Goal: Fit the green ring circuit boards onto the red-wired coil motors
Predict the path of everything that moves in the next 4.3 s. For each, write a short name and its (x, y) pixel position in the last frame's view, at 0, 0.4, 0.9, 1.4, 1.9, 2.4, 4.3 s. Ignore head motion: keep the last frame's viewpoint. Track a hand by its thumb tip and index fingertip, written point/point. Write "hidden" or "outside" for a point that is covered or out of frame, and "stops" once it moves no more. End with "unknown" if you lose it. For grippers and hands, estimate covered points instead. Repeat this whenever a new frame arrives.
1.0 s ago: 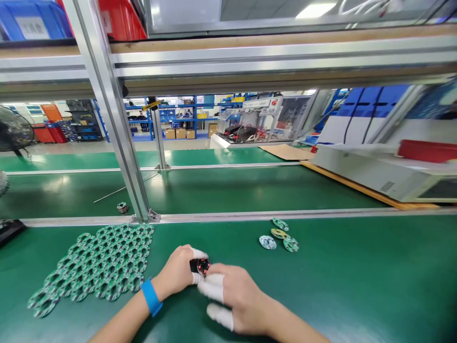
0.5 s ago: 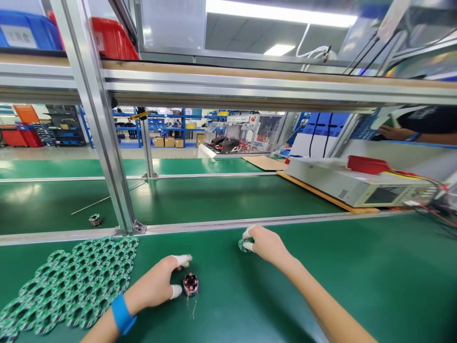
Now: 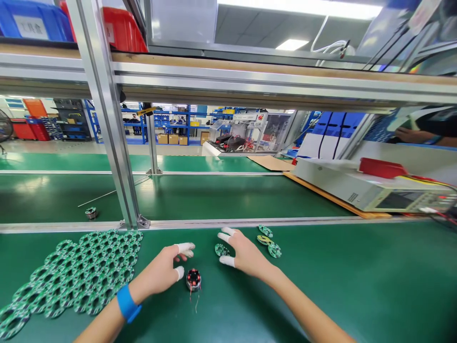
red-wired coil motor: (193, 279) (193, 279) (193, 279) (193, 279) (190, 281) (190, 279) (183, 276)
green ring circuit board: (222, 251) (219, 251) (201, 266) (204, 258) (189, 274) (190, 272) (182, 273)
left hand: (176, 273)/(193, 245) (189, 266)/(196, 251) (199, 259)/(193, 273) (201, 300)/(191, 275) (205, 287)/(188, 281) (203, 285)/(188, 281) (205, 289)/(195, 271)
right hand: (223, 259)/(219, 237) (215, 258)/(210, 241) (201, 281)/(198, 255) (207, 265)/(205, 259) (197, 286)/(192, 270) (200, 281)/(198, 277) (205, 265)/(208, 270)

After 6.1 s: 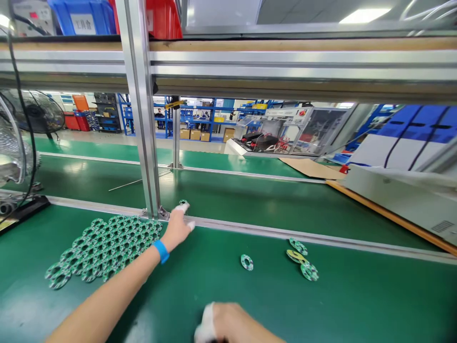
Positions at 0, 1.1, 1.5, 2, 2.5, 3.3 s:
red-wired coil motor: (183, 207) (162, 208) stops
red-wired coil motor: (201, 334) (208, 274) (207, 277) (206, 274) (205, 278) (207, 278)
green ring circuit board: (184, 203) (162, 204) stops
green ring circuit board: (247, 262) (247, 262) (227, 257) (222, 254) (209, 274) (211, 273)
left hand: (191, 226)/(190, 209) (209, 290)/(215, 268) (206, 263)/(213, 259) (222, 289)/(211, 267) (219, 299)/(203, 278) (217, 287)/(203, 278)
right hand: outside (226, 270)/(216, 265) (232, 259)/(226, 252) (222, 262)/(221, 252) (212, 284)/(207, 269) (211, 280)/(206, 265)

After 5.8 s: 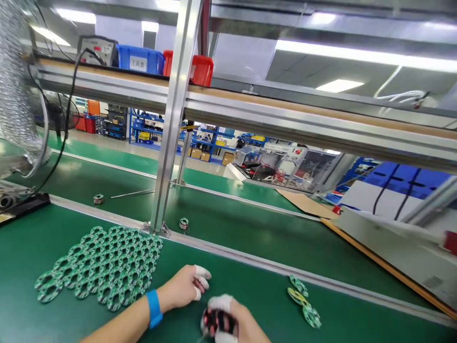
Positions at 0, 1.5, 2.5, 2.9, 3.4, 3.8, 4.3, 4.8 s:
red-wired coil motor: (214, 322) (208, 301) (212, 305) (212, 305) (210, 305) stops
green ring circuit board: (298, 285) (298, 285) (227, 278) (219, 283) (230, 279) (214, 300) stops
left hand: (198, 297)/(213, 277) (207, 314)/(211, 297) (216, 286)/(218, 291) (213, 281)/(210, 292) (219, 324)/(208, 297) (218, 332)/(204, 305) stops
right hand: (210, 332)/(205, 302) (244, 294)/(236, 280) (231, 279)/(232, 287) (222, 294)/(220, 275) (227, 288)/(224, 276) (215, 316)/(209, 294) (215, 312)/(209, 294) (215, 310)/(209, 297)

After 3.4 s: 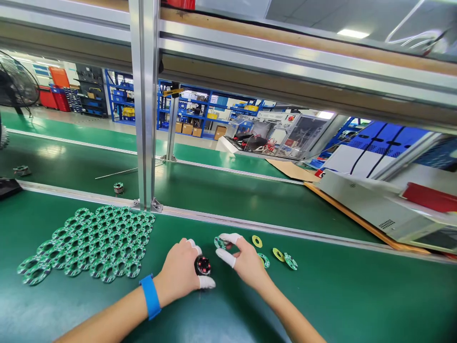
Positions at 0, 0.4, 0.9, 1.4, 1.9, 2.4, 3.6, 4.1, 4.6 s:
red-wired coil motor: (203, 266) (201, 266) (202, 267) (202, 267) (202, 267) (209, 268) hidden (179, 199) (179, 199)
green ring circuit board: (221, 243) (206, 262) (204, 263) (204, 263) (204, 263) (208, 263) hidden (179, 195) (179, 195)
left hand: (211, 280)/(201, 260) (211, 285)/(198, 266) (209, 282)/(198, 265) (209, 283)/(198, 267) (209, 281)/(197, 267) (204, 280)/(205, 284) (199, 202)/(192, 191) unknown
right hand: (218, 251)/(216, 241) (208, 275)/(202, 258) (208, 271)/(203, 257) (207, 269)/(203, 259) (204, 270)/(200, 264) (209, 275)/(200, 258) unknown

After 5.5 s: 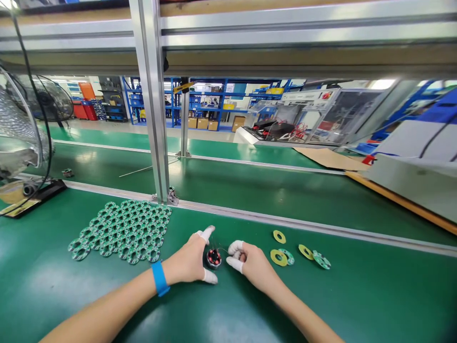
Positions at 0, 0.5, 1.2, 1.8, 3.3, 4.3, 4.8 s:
yellow-backed green ring circuit board: (279, 236) (279, 236) (279, 236) (279, 236) (231, 246) (219, 257) (220, 255)
left hand: (212, 282)/(212, 227) (213, 269)/(219, 232) (211, 264)/(221, 246) (210, 263)/(222, 248) (231, 284)/(217, 257) (230, 275)/(215, 262) (232, 275)/(215, 263)
right hand: (231, 260)/(228, 256) (222, 258)/(217, 255) (221, 293)/(234, 295) (221, 280)/(221, 287) (232, 253)/(229, 245) (225, 266)/(219, 251) (224, 265)/(220, 263)

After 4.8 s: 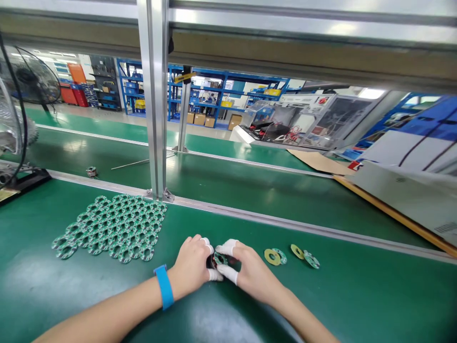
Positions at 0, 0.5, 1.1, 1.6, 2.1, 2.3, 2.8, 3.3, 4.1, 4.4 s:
red-wired coil motor: (214, 263) (219, 257) (234, 251) (230, 253) (193, 185) (189, 186) stops
red-wired coil motor: hidden hidden hidden hidden (219, 282) (223, 255) (216, 260) stops
yellow-backed green ring circuit board: (221, 258) (222, 255) (232, 251) (231, 252) (194, 183) (190, 182) stops
left hand: (227, 274)/(210, 261) (224, 270)/(212, 260) (219, 272)/(219, 277) (223, 278)/(227, 249) (194, 191)/(192, 180) (198, 244)/(210, 222) (212, 271)/(220, 234) (216, 274)/(219, 261) (204, 272)/(220, 254) (205, 253)/(218, 241)
right hand: (221, 264)/(216, 262) (219, 268)/(214, 257) (225, 268)/(216, 253) (222, 315)/(223, 325) (213, 291)/(206, 280) (226, 266)/(220, 249) (214, 273)/(212, 256) (219, 280)/(214, 285) (279, 257)/(270, 252) (280, 265)/(268, 254)

